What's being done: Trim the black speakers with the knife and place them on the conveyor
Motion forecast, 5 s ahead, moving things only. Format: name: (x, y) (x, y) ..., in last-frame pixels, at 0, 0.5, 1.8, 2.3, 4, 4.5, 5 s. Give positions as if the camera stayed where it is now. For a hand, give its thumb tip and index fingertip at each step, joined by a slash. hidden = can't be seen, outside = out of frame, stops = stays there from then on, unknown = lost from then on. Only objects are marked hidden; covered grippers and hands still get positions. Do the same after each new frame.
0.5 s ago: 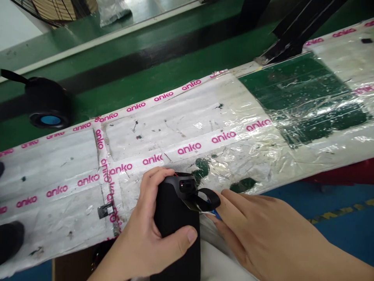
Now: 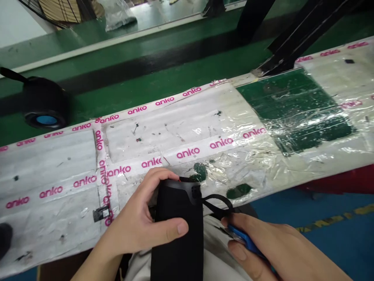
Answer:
blue utility knife: (227, 223) (252, 230) (211, 209) (206, 206) hidden (234, 214) (229, 238)
black cylindrical speaker with strap: (178, 232) (178, 240) (180, 226) (180, 224) (172, 232) (192, 234) (174, 244)
left hand: (187, 221)/(178, 179) (185, 222)/(176, 202) (183, 221)/(181, 196) (184, 223)/(186, 196) (177, 217)/(177, 187) (188, 211)/(166, 165) (194, 232)/(176, 192)

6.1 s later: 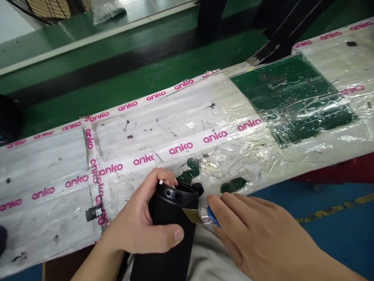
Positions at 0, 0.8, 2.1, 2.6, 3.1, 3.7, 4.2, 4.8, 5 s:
blue utility knife: (210, 216) (207, 217) (232, 233) (241, 214) (224, 213) (219, 219) (208, 211) (208, 209) (207, 208)
black cylindrical speaker with strap: (166, 237) (166, 235) (176, 246) (166, 237) (183, 233) (178, 236) (172, 233) (171, 228) (170, 228)
left hand: (183, 233)/(172, 190) (182, 234)/(172, 189) (192, 241)/(181, 202) (171, 205)/(149, 176) (196, 211)/(162, 179) (190, 218)/(170, 187) (187, 220)/(170, 186) (186, 220)/(170, 184) (185, 222)/(170, 184)
right hand: (225, 215)/(205, 204) (223, 216)/(203, 206) (253, 243)/(233, 249) (198, 231)/(208, 203) (202, 230)/(207, 196) (205, 230)/(200, 203) (221, 212)/(201, 195) (233, 217)/(203, 196) (237, 219)/(203, 195)

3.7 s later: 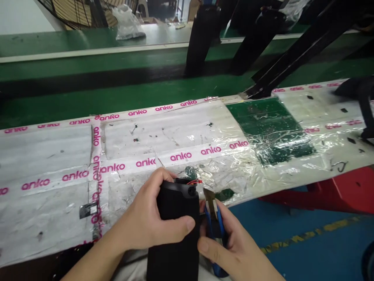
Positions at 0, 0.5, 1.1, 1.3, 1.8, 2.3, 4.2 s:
blue utility knife: (213, 220) (205, 211) (204, 211) (203, 210) (202, 210) (204, 199) hidden
black cylindrical speaker with strap: (175, 234) (170, 230) (170, 225) (170, 224) (170, 223) (171, 225) (71, 82)
left hand: (189, 217)/(172, 188) (187, 217)/(172, 187) (186, 218)/(173, 185) (185, 219)/(173, 185) (184, 219)/(172, 185) (186, 220)/(174, 187) (71, 85)/(60, 79)
right hand: (202, 226)/(196, 207) (216, 212)/(199, 197) (225, 220)/(200, 199) (228, 221)/(201, 198) (226, 224)/(200, 199) (212, 200)/(202, 200) unknown

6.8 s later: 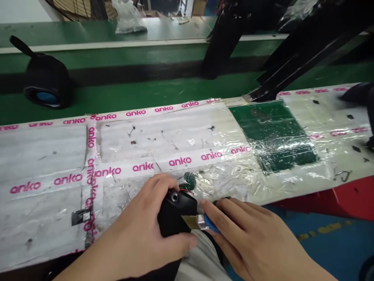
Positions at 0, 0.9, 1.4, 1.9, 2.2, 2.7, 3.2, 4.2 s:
blue utility knife: (207, 223) (205, 224) (209, 227) (206, 226) (209, 222) (262, 227) (215, 228) (221, 234)
black cylindrical speaker with strap: (172, 234) (177, 235) (179, 236) (180, 235) (184, 235) (173, 248) (183, 249) (165, 262)
left hand: (185, 234)/(181, 190) (186, 233)/(186, 197) (184, 234)/(188, 200) (186, 232)/(191, 200) (189, 231)/(192, 205) (185, 226)/(180, 198) (183, 220)/(176, 181) (182, 227)/(166, 202)
right hand: (216, 221)/(200, 203) (228, 229)/(204, 206) (221, 228)/(202, 208) (225, 231)/(204, 209) (226, 230)/(207, 220) (258, 248)/(237, 237) (185, 251)/(194, 218) (209, 235)/(199, 218)

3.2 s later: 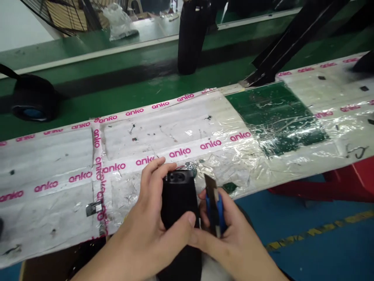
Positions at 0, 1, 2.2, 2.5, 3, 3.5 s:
blue utility knife: (214, 209) (220, 213) (199, 199) (228, 193) (226, 206) (227, 206)
black cylindrical speaker with strap: (180, 222) (167, 235) (167, 222) (163, 225) (189, 229) (194, 234)
left hand: (182, 203)/(173, 168) (181, 209)/(165, 188) (182, 205)/(176, 182) (180, 204)/(168, 184) (180, 218)/(173, 173) (197, 215)/(178, 182)
right hand: (186, 230)/(195, 203) (208, 215)/(200, 202) (205, 198)/(198, 202) (218, 194)/(212, 195) (202, 217)/(206, 199) (215, 213)/(211, 199)

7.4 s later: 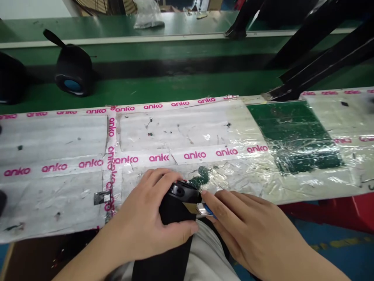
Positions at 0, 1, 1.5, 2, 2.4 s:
blue utility knife: (206, 209) (208, 212) (207, 211) (203, 202) (248, 227)
left hand: (184, 218)/(186, 185) (188, 224)/(184, 192) (186, 221)/(186, 191) (187, 215)/(186, 188) (188, 203)/(175, 186)
right hand: (217, 210)/(201, 194) (220, 212)/(204, 199) (229, 219)/(209, 210) (229, 218)/(213, 213) (216, 234)/(214, 205)

